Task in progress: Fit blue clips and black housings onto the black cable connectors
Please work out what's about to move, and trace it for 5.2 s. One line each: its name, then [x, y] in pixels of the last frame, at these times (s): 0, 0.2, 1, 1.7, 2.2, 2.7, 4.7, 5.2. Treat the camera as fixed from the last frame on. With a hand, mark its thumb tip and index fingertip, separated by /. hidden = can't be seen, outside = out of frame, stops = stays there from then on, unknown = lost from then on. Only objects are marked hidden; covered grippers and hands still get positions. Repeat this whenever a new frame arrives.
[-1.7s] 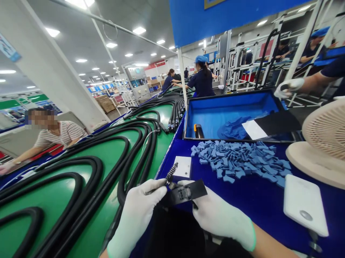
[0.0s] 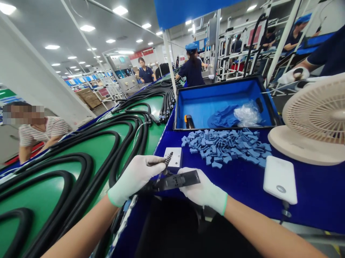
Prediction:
black corrugated cable with connector: [156, 173] [158, 169] [166, 177] [172, 178] [170, 172] [143, 163] hidden hidden
small black plastic housing: hidden hidden hidden hidden hidden hidden [267, 127] [204, 160]
left hand: [166, 164]/[168, 160] [169, 164]/[170, 157] [167, 179]/[172, 170] [173, 183]/[182, 177] [177, 186]/[177, 181] [146, 143]/[146, 140] unknown

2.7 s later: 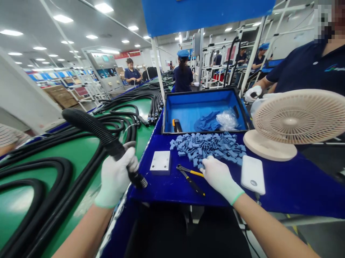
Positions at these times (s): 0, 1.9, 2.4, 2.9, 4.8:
black corrugated cable with connector: [129, 169] hidden hidden [96, 239] hidden
black corrugated cable with connector: hidden hidden hidden outside [153, 179]
yellow-handled pliers: [190, 178] [190, 178] [190, 178] hidden [188, 167]
small black plastic housing: hidden [239, 133] [192, 162] [167, 177] hidden
right hand: [203, 167]/[205, 167] [219, 134]/[233, 152] unknown

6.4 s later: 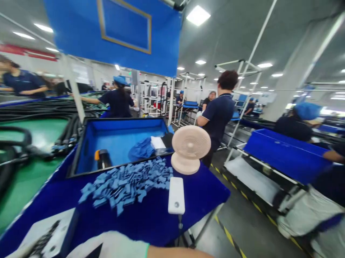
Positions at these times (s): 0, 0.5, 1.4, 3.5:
black corrugated cable with connector: [35, 248] outside outside outside
right hand: outside outside outside [40, 245]/[30, 247]

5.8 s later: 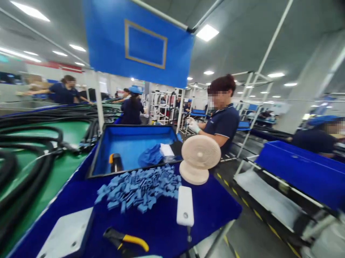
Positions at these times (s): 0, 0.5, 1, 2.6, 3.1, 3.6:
yellow-handled pliers: [124, 242] [126, 235] [127, 227] hidden [131, 228] [131, 228]

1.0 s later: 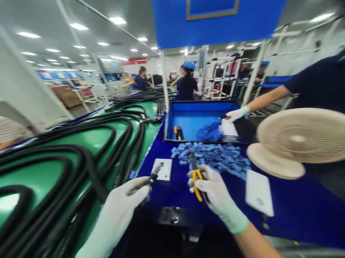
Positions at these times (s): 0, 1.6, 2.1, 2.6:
black corrugated cable with connector: [144, 186] hidden hidden [173, 187]

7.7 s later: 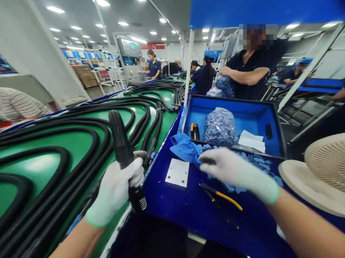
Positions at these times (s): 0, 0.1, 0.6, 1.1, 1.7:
black corrugated cable with connector: [132, 183] [141, 171] [166, 154] [172, 154] [165, 155]
small black plastic housing: [208, 161] [207, 188] [208, 167] [203, 165] [175, 162]
left hand: [144, 157]/[146, 154] [152, 148]/[152, 142] [178, 147]/[175, 141] [183, 150]/[179, 146] [181, 148]/[177, 145]
right hand: [205, 161]/[205, 159] [207, 199]/[209, 194] [214, 177]/[208, 175] [200, 169]/[196, 162] [170, 171]/[175, 173]

